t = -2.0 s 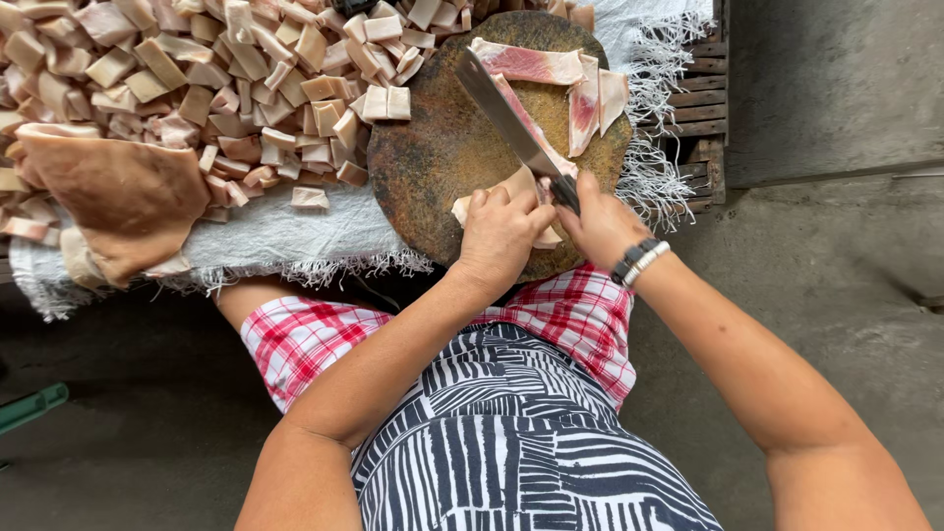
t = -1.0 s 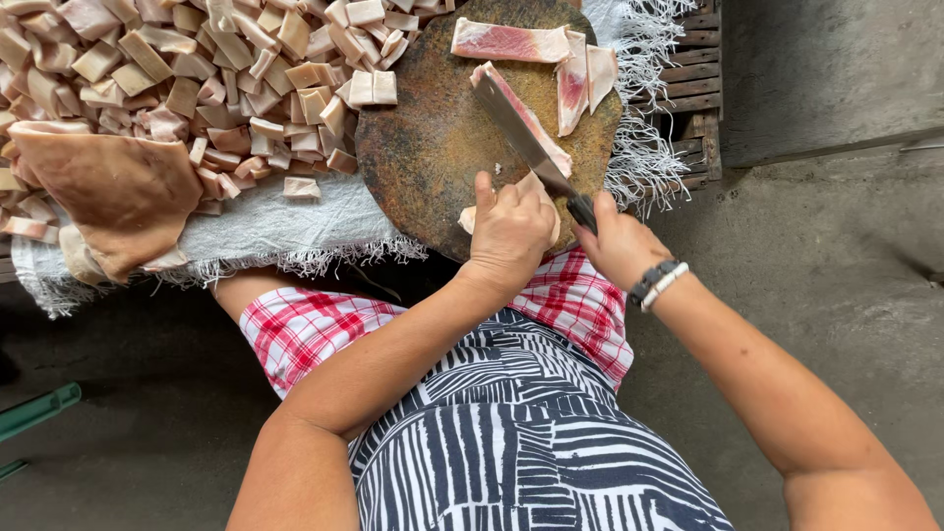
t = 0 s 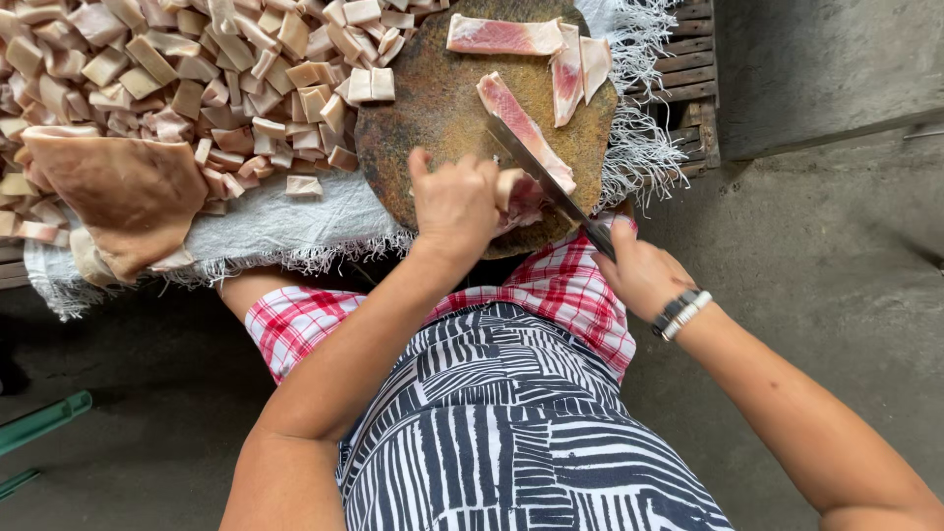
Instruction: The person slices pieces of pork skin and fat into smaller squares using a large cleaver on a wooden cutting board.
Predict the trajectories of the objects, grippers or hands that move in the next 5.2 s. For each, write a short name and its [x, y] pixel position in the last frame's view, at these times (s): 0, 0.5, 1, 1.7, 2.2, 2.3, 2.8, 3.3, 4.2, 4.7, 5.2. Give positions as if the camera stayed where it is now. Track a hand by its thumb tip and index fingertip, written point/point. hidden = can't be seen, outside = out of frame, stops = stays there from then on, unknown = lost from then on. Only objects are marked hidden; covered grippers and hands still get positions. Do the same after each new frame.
steel cleaver with black handle: [546, 183] [529, 178] [529, 175] [549, 225] [561, 159] [554, 183] [566, 181] [560, 160] [478, 147] [476, 130] [494, 153]
slab of pork skin and fat: [515, 199] [461, 172] [472, 160] [459, 176] [463, 189] [461, 184] [438, 167] [471, 161] [458, 184] [466, 186] [469, 180]
long pink pork strip: [524, 131] [488, 88] [501, 91] [501, 91] [501, 91] [501, 91] [507, 82] [487, 77] [477, 89] stops
left hand: [492, 192]/[488, 188] [425, 143]/[428, 138] [442, 140]/[450, 127] [420, 139]/[427, 123] [435, 173]/[443, 165] [431, 167]/[439, 161] [440, 172]/[435, 156] [445, 117]/[448, 73] [437, 137]/[417, 96] [441, 136]/[437, 115] [441, 135]/[427, 112]
right hand: [599, 258]/[621, 239] [572, 267]/[590, 251] [563, 271]/[586, 264] [590, 314]/[613, 300] [586, 286]/[609, 269] [578, 291]/[598, 278] [597, 274]/[621, 262] [576, 269]/[593, 258] [519, 238]/[541, 219] [514, 220]/[537, 206] [536, 247]/[557, 237]

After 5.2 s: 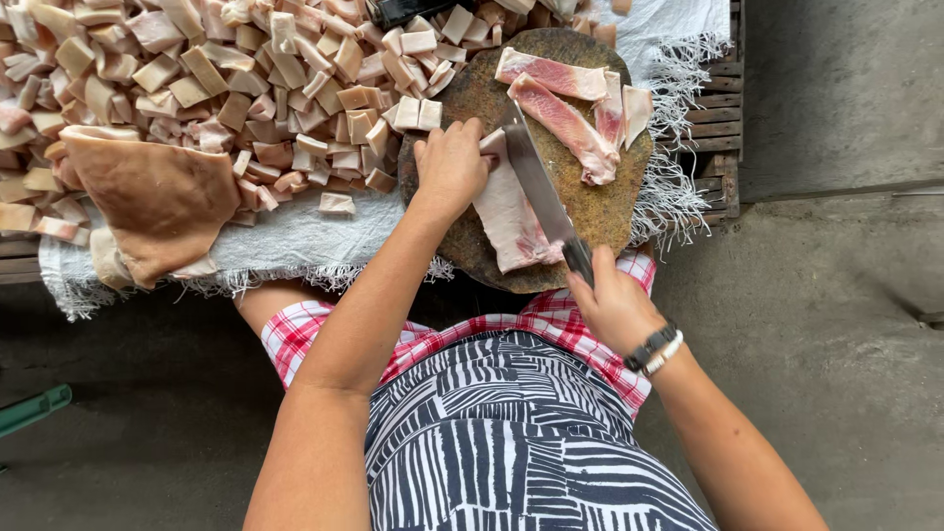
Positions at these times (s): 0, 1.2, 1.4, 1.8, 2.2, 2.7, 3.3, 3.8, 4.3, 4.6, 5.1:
steel cleaver with black handle: [541, 184] [533, 207] [535, 186] [561, 228] [505, 144] [529, 190] [550, 212] [560, 193] [674, 152] [572, 226] [598, 228]
slab of pork skin and fat: [512, 207] [494, 203] [502, 197] [516, 217] [517, 234] [505, 221] [513, 222] [488, 199] stops
left hand: [489, 162]/[478, 139] [381, 82]/[374, 45] [482, 156]/[458, 107] [496, 174]/[492, 168] [516, 219]/[508, 211] [471, 189]/[470, 180] [463, 201]/[468, 192] [448, 163]/[444, 155] [453, 170]/[451, 162] [443, 177]/[439, 165] [446, 179]/[442, 170]
right hand: [574, 277]/[595, 269] [563, 287]/[587, 272] [571, 281]/[590, 271] [598, 320]/[621, 311] [552, 234]/[571, 218] [577, 276]/[596, 261] [603, 303]/[627, 287] [589, 301]/[605, 287] [628, 297]/[650, 284] [603, 323]/[616, 315] [614, 330]/[642, 318]

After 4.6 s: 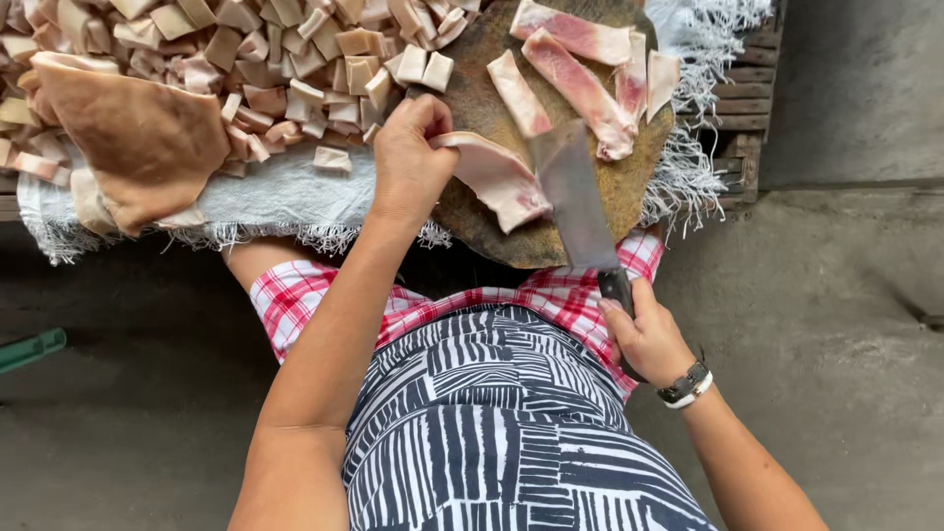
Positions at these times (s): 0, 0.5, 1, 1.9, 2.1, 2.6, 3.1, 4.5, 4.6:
steel cleaver with black handle: [578, 207] [606, 210] [636, 194] [571, 248] [612, 208] [599, 190] [530, 128] [565, 149] [568, 112]
slab of pork skin and fat: [496, 177] [496, 176] [483, 168] [469, 175] [446, 144] [515, 160] [462, 149] [489, 114] [493, 103]
long pink pork strip: [578, 91] [578, 91] [578, 91] [578, 91] [576, 81] [556, 98] [556, 98] [570, 96] [579, 90]
narrow pale pork strip: [527, 106] [527, 106] [527, 106] [527, 106] [536, 92] [550, 128] [550, 128] [515, 71] hidden
left hand: [443, 146]/[439, 133] [447, 148]/[442, 139] [433, 151]/[426, 141] [412, 144]/[410, 130] [416, 137]/[416, 123] [493, 130]/[505, 95] [377, 94]/[383, 63] [509, 175]/[479, 150] [522, 168]/[504, 139]
right hand: [603, 310]/[618, 302] [615, 318]/[645, 307] [631, 317]/[652, 307] [602, 325]/[625, 315] [627, 316]/[650, 312] [611, 296]/[631, 288] [560, 274]/[582, 248] [613, 244]/[630, 231] [607, 210]/[626, 191]

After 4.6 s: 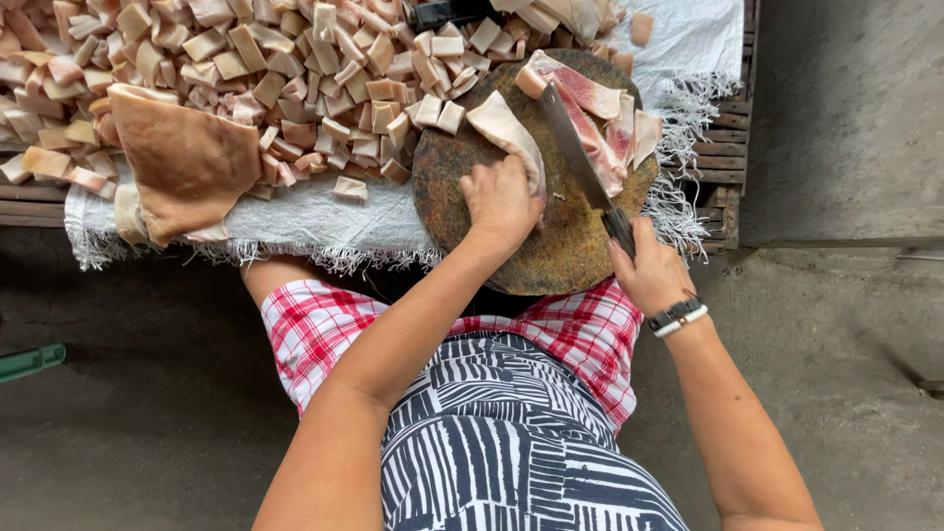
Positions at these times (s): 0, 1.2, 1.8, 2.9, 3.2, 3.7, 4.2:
steel cleaver with black handle: [578, 155] [596, 175] [564, 191] [580, 230] [593, 184] [554, 196] [558, 210]
slab of pork skin and fat: [512, 143] [505, 179] [499, 176] [490, 168] [519, 177] [500, 184] [533, 194]
long pink pork strip: [592, 136] [543, 90] stops
left hand: [534, 203]/[519, 176] [461, 186]/[465, 168] [469, 200]/[467, 162] [483, 181]/[485, 158] [510, 186]/[509, 154] [478, 159]/[471, 124] [518, 197]/[522, 190]
right hand: [612, 244]/[629, 228] [596, 279]/[616, 272] [596, 282]/[619, 276] [610, 326]/[631, 322] [605, 284]/[622, 281] [585, 281]/[609, 270] [585, 298]/[607, 290]

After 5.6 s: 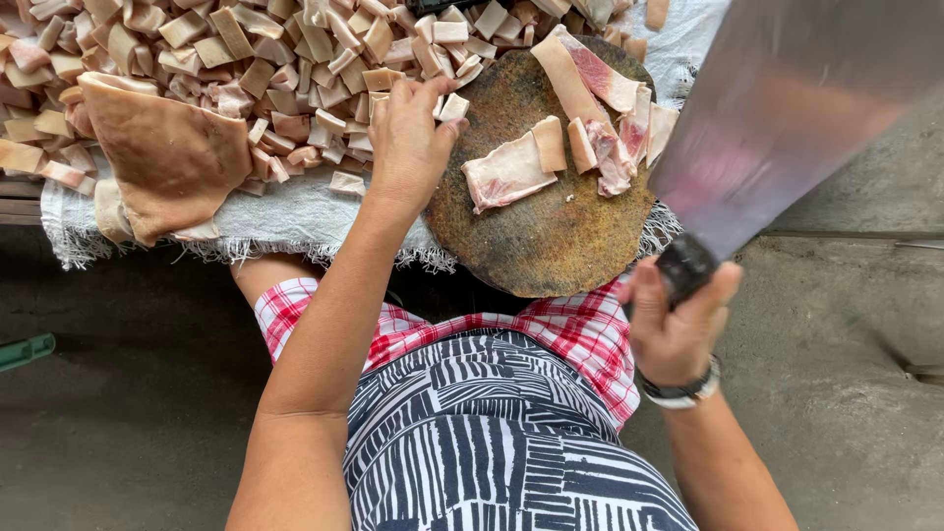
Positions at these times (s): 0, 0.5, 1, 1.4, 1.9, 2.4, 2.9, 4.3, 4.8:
steel cleaver with black handle: [774, 118] [560, 202] [585, 169] [691, 127] [547, 198] [537, 174] [560, 243] [559, 209] [557, 206]
slab of pork skin and fat: [506, 174] [516, 169] [544, 191] [521, 184] [520, 193] [538, 222] [534, 199] [522, 188] [524, 189]
left hand: [463, 128]/[453, 87] [500, 176]/[495, 146] [529, 210]/[531, 178] [484, 149]/[480, 124] [504, 188]/[496, 157] [525, 223]/[527, 209] [531, 219]/[528, 202] [506, 198]/[508, 184] [512, 183]/[501, 176]
right hand: [641, 266]/[666, 259] [594, 295]/[617, 280] [607, 272]/[628, 267] [638, 287]/[666, 276] [571, 301]/[597, 291] [564, 277]/[589, 272] [583, 334]/[606, 328] [584, 310]/[605, 301] [583, 305]/[602, 299]

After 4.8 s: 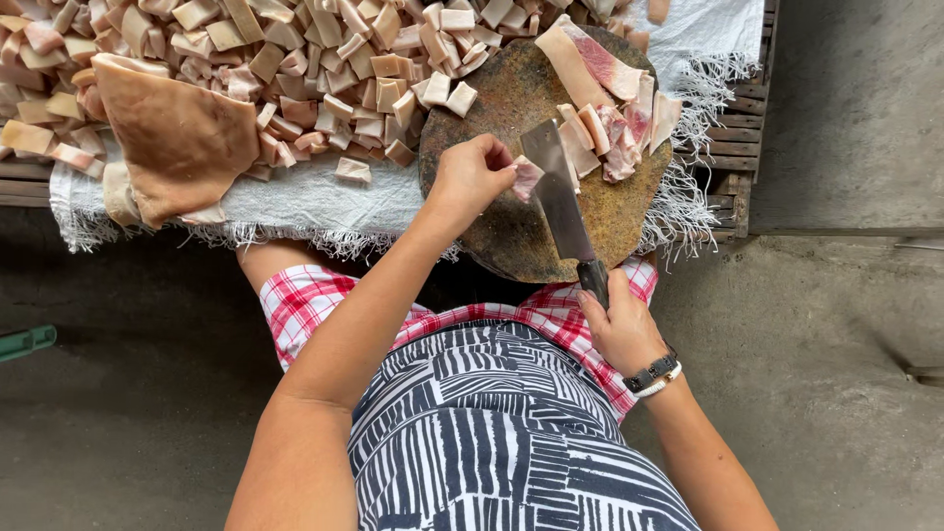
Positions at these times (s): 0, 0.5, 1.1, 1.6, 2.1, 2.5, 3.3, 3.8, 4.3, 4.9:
steel cleaver with black handle: [559, 196] [561, 184] [711, 123] [545, 202] [604, 164] [625, 163] [612, 165] [566, 194] [594, 148] [571, 217]
small rectangular pork piece: [571, 171] [571, 171] [571, 171] [571, 171] [571, 171] [571, 171] [551, 153] [531, 156] [531, 159] [520, 155]
left hand: [513, 173]/[503, 165] [515, 185]/[506, 162] [438, 121]/[437, 103] [507, 183]/[499, 161] [526, 187]/[533, 140] [450, 115]/[464, 109] [528, 162]/[514, 153] [500, 157]/[493, 140] [509, 182]/[510, 152] [520, 177]/[498, 146]
right hand: [584, 295]/[603, 289] [583, 289]/[600, 284] [609, 282]/[633, 273] [581, 301]/[604, 287] [621, 292]/[636, 288] [635, 289]/[649, 289] [622, 288]/[638, 283] [591, 274]/[613, 269] [610, 264]/[632, 259] [602, 313]/[624, 305]

